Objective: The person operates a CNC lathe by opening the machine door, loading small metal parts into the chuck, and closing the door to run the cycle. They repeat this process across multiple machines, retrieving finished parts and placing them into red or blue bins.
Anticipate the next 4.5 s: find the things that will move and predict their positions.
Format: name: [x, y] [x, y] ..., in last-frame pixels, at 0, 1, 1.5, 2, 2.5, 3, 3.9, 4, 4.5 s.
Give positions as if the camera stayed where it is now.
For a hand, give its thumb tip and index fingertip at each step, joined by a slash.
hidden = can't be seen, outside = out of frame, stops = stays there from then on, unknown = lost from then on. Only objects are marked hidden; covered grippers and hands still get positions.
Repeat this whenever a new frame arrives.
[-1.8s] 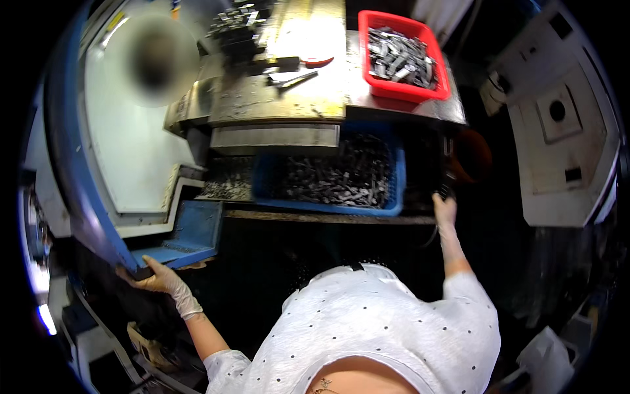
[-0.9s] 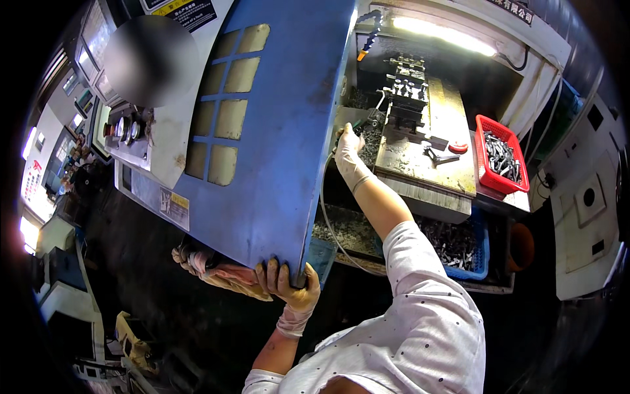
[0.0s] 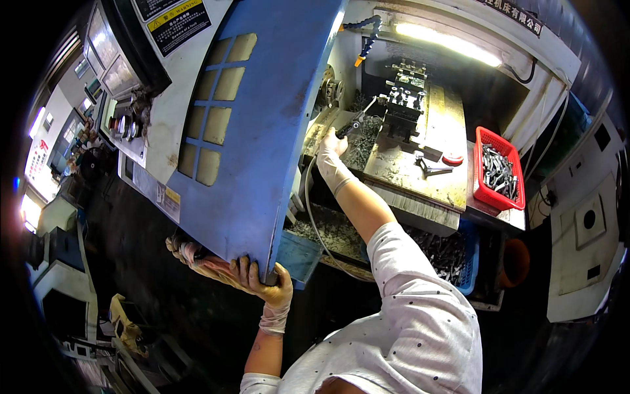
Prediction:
air blow gun with green trigger and hose: [348, 127] [502, 245] hidden hidden hidden hidden hidden hidden hidden
small elongated metal blank: hidden hidden hidden [440, 260] [345, 113] [344, 107] [342, 99] [340, 95] hidden
left hand: [272, 265]/[252, 264] [253, 266]/[227, 270] [243, 259]/[210, 262] [246, 266]/[213, 269] [256, 272]/[231, 275] [270, 281]/[252, 282] [272, 287]/[250, 287] stops
right hand: [332, 125]/[338, 125] [488, 238]/[489, 234] [446, 263]/[446, 256] [442, 267]/[440, 262] [343, 114]/[340, 114] [331, 113]/[343, 97] [334, 112]/[341, 100] [331, 115]/[341, 98] [327, 107]/[342, 95]

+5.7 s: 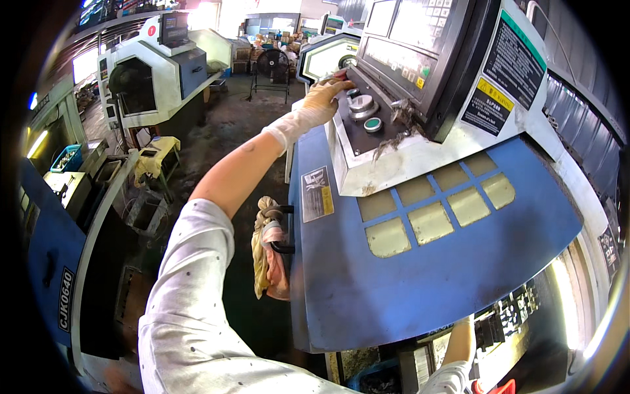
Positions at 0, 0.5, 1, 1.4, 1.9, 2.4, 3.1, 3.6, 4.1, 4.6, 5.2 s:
yellow and pink rag: [269, 251] [269, 251] [269, 251] [269, 251] [306, 255] hidden hidden hidden hidden hidden hidden
left hand: [333, 100]/[352, 83] [337, 110]/[355, 86] [359, 168]/[354, 124] [159, 369]/[157, 362] [160, 247]/[163, 244] [185, 191]/[186, 193] [223, 128]/[222, 131] [300, 76]/[304, 69] [303, 64]/[302, 58] [299, 67]/[299, 60] [300, 62]/[300, 57]
right hand: [476, 274]/[484, 274] [478, 271]/[483, 273] [446, 273]/[444, 269] [315, 382]/[311, 378] [304, 266]/[306, 269] [293, 284]/[295, 287] [283, 145]/[284, 147] [317, 90]/[318, 91] [365, 81]/[364, 83] [371, 87]/[368, 86] [357, 124]/[365, 124]

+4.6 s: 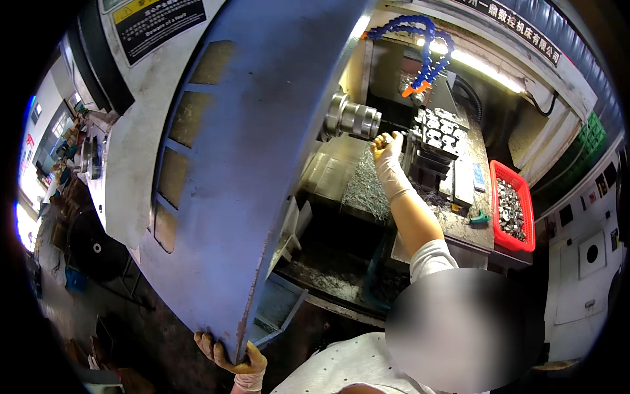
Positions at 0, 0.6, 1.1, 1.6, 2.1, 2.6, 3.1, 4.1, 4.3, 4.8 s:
air blow gun with green trigger and hose: hidden hidden [477, 305] [381, 169] [360, 154] [480, 249] hidden hidden hidden hidden
small metal blank: hidden hidden hidden hidden hidden hidden hidden [375, 234] [377, 138] [377, 125]
left hand: [242, 345]/[213, 342] [207, 328]/[182, 327] [212, 323]/[182, 327] [226, 322]/[200, 323] [223, 326]/[199, 328] [216, 326]/[186, 330] [212, 326]/[180, 329] [225, 329]/[195, 335] [228, 331]/[199, 335] [239, 337]/[208, 338]
right hand: [392, 132]/[386, 137] [499, 266]/[514, 260] [479, 312]/[478, 307] [374, 165]/[374, 164] [355, 151]/[360, 145] [471, 248]/[470, 238] [448, 295]/[454, 289] [369, 223]/[367, 222] [369, 130]/[367, 131] [365, 129]/[375, 119]

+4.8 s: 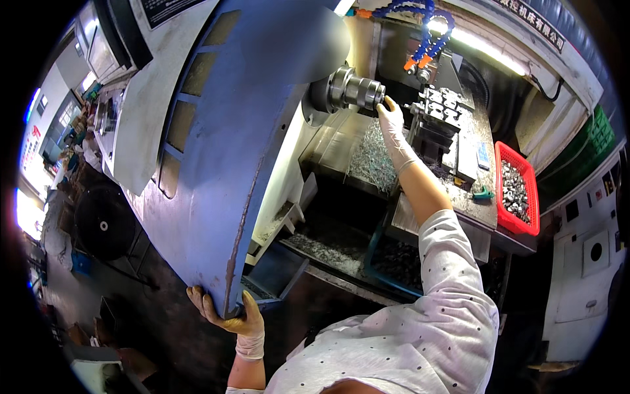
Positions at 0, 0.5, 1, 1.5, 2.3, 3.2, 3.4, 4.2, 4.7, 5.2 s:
left hand: [233, 298]/[201, 296] [103, 190]/[85, 171] [94, 143]/[97, 110] [105, 151]/[103, 129] unknown
right hand: [371, 104]/[382, 96] [372, 92]/[389, 94] [368, 92]/[385, 94] [314, 194]/[311, 200] [252, 389]/[256, 387] unknown

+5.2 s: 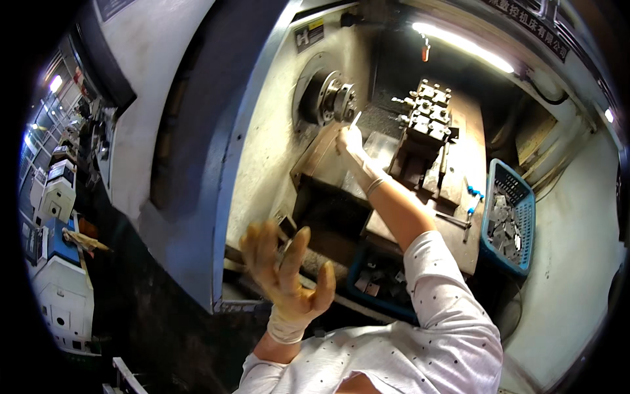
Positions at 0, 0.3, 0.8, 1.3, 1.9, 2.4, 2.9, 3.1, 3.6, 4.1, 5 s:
metal hex key: [354, 120] [354, 119] [348, 124] [350, 126] [354, 126] [355, 127] [354, 86] [349, 127] [342, 132] [349, 138] [349, 138]
left hand: [314, 261]/[289, 231] [345, 98]/[334, 81] [348, 88]/[345, 84] [352, 89]/[348, 92] [343, 93]/[342, 83] [345, 96]/[342, 85] [350, 88]/[347, 87] [332, 85]/[335, 82] [302, 152]/[303, 145] [328, 129]/[328, 122] [333, 140]/[327, 130]
right hand: [339, 128]/[336, 132] [325, 124]/[322, 126] [331, 136]/[331, 138] [336, 138]/[332, 148] [358, 130]/[354, 130] [362, 125]/[364, 130] [353, 92]/[356, 88] [339, 155]/[336, 149] [358, 103]/[348, 108] [338, 121]/[348, 106] [337, 120]/[347, 108]

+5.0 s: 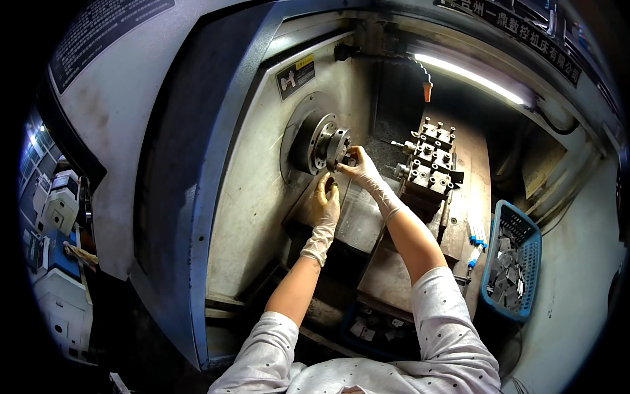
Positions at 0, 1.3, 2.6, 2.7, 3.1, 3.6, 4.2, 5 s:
metal hex key: [348, 187] [348, 187] [348, 187] [348, 187] [348, 187] [348, 187] [348, 187] [345, 133]
machined square metal plate: [348, 158] [524, 291] hidden hidden hidden hidden hidden hidden
square metal plate with holes: hidden [368, 332] [365, 329] [360, 329] [349, 306] [327, 147] [335, 148] [340, 155]
left hand: [332, 186]/[326, 175] [358, 329]/[357, 322] [362, 329]/[360, 324] [357, 332]/[355, 327] [339, 301]/[347, 296] [335, 145]/[329, 139] [332, 158]/[318, 116] [340, 158]/[329, 127]
right hand: [337, 166]/[348, 150] [528, 286]/[532, 280] [391, 347]/[388, 341] [373, 339]/[369, 335] [370, 312]/[362, 304] [441, 321]/[444, 308] [434, 331]/[437, 322] [354, 156]/[347, 144]

